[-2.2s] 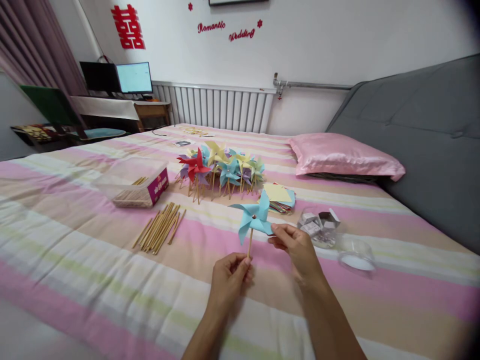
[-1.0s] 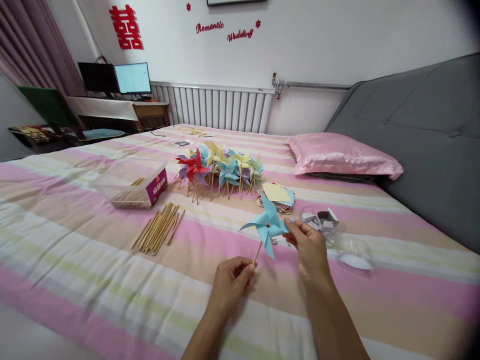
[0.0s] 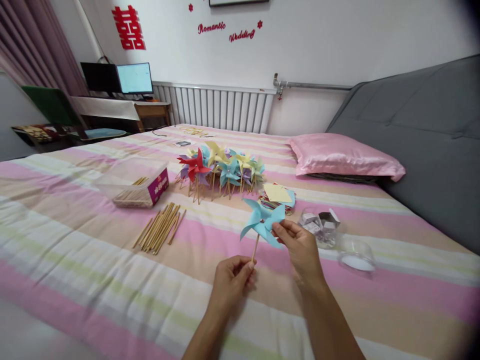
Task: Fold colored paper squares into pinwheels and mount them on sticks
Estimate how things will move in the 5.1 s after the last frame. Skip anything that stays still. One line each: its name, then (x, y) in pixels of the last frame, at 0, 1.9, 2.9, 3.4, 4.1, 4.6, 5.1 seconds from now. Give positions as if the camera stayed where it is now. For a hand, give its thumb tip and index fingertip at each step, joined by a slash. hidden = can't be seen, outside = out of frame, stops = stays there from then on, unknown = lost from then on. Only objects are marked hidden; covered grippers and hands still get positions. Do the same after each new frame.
light blue paper pinwheel on a stick: (262, 222) (226, 176) (225, 178) (224, 177) (226, 174) stops
left hand: (259, 262)/(258, 267) (222, 197)/(217, 194) (223, 199)/(220, 198) (223, 201)/(222, 200) (251, 203)/(250, 197) (273, 199)/(279, 192) (271, 198)/(277, 196)
right hand: (273, 224)/(273, 222) (270, 223)/(265, 227) (267, 226)/(264, 228) (268, 225)/(265, 228) (316, 211)/(306, 214) stops

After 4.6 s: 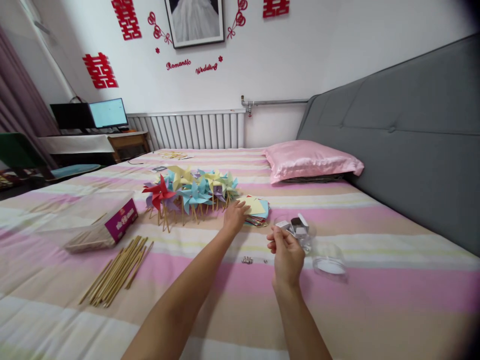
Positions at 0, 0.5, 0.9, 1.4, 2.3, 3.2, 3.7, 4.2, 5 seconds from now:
yellow paper square: (252, 205) (251, 204) (251, 204) (231, 192) (192, 296) (187, 292) (186, 293) (184, 291) (189, 303)
left hand: (245, 216)/(251, 208) (243, 216)/(249, 213) (240, 216)/(250, 206) (218, 201)/(224, 194) (185, 284)/(198, 275) (162, 280)/(174, 266) (154, 278)/(166, 267) (171, 287)/(179, 284) (180, 297)/(190, 291)
right hand: (276, 225)/(271, 229) (275, 226)/(271, 229) (273, 226)/(270, 229) (265, 225)/(257, 231) (189, 286)/(188, 279) (192, 284)/(193, 280) (192, 285)/(193, 282) (192, 281)/(189, 277) (197, 314)/(194, 321)

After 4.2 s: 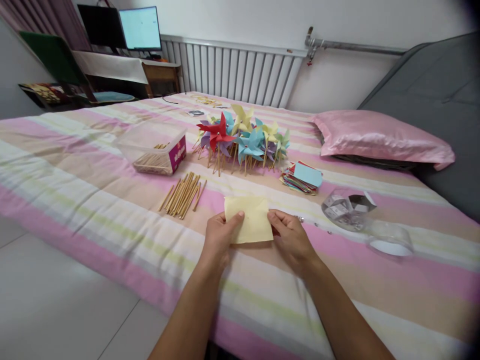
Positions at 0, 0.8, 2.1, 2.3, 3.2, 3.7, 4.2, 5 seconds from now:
yellow paper square: (249, 219) (257, 229) (261, 230) (261, 230) (258, 223) (261, 226) (243, 217) (245, 217)
left hand: (249, 211)/(247, 213) (258, 221)/(260, 221) (270, 227)/(267, 228) (270, 228)/(266, 228) (265, 220)/(262, 213) (270, 224)/(266, 219) (245, 211)/(241, 207) (249, 213)/(246, 207)
right hand: (268, 212)/(257, 210) (273, 238)/(269, 242) (268, 230)/(271, 239) (267, 230)/(272, 240) (268, 222)/(275, 193) (270, 219)/(275, 195) (270, 229)/(264, 224) (261, 235)/(258, 232)

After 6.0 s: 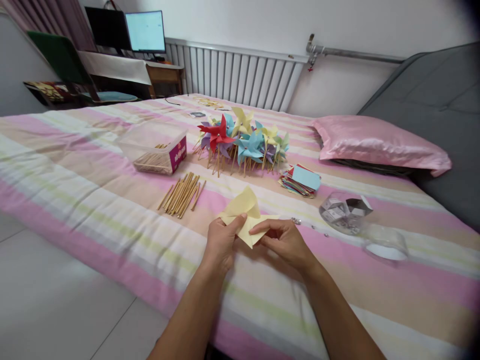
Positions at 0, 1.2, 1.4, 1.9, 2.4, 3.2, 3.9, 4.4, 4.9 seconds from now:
yellow paper square: (245, 216) (244, 216) (245, 216) (250, 216) (252, 217) (250, 215) (268, 220) (267, 231) (262, 228)
left hand: (251, 213)/(248, 211) (249, 215)/(247, 213) (252, 216)/(249, 212) (257, 216)/(254, 212) (261, 218)/(257, 214) (256, 214)/(254, 208) (264, 218)/(266, 220) (272, 228)/(271, 229) (267, 225)/(264, 224)
right hand: (254, 238)/(251, 233) (256, 230)/(255, 233) (258, 223)/(256, 227) (262, 219)/(263, 226) (263, 219)/(265, 227) (261, 220)/(276, 212) (272, 216)/(274, 221) (268, 229)/(273, 232) (269, 222)/(266, 222)

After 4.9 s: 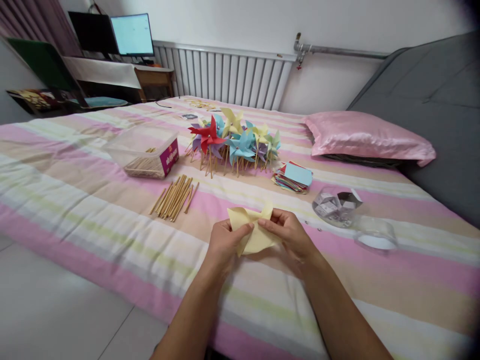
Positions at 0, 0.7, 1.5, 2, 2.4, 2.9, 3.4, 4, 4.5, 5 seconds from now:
yellow paper square: (253, 227) (247, 223) (238, 221) (237, 218) (241, 217) (245, 216) (246, 217) stops
left hand: (257, 224)/(256, 223) (250, 221)/(247, 220) (238, 215)/(237, 212) (241, 213)/(239, 215) (246, 216)/(244, 216) (252, 217)/(250, 217) (252, 218)/(249, 224) (253, 218)/(251, 220) stops
right hand: (260, 221)/(257, 221) (283, 202)/(285, 196) (247, 237)/(238, 234) (246, 226)/(246, 230) (248, 220)/(251, 231) (251, 218)/(255, 230) (250, 219)/(259, 233) (251, 221)/(262, 206) (257, 214)/(264, 206) (253, 218)/(256, 209)

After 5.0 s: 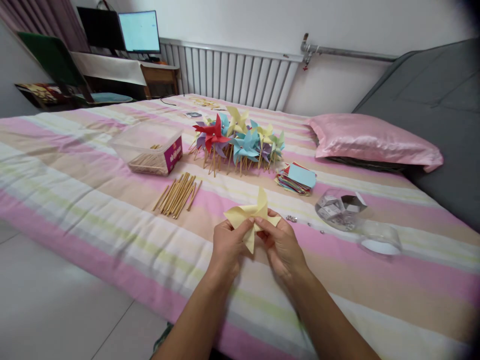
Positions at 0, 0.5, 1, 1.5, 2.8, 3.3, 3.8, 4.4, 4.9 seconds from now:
yellow paper square: (253, 218) (260, 226) (265, 237) (257, 228) (236, 217) (238, 212) (243, 210) (247, 211) (248, 211)
left hand: (259, 217)/(255, 217) (257, 215)/(262, 222) (269, 236)/(264, 240) (259, 226)/(257, 228) (237, 214)/(235, 215) (241, 214)/(238, 219) (247, 217)/(244, 221) (249, 216)/(245, 223) (249, 218)/(249, 224)
right hand: (256, 217)/(260, 209) (265, 222)/(261, 207) (264, 235)/(262, 211) (263, 229)/(260, 209) (248, 245)/(233, 231) (245, 225)/(241, 226) (249, 221)/(246, 229) (250, 221)/(249, 227) (250, 220)/(249, 226)

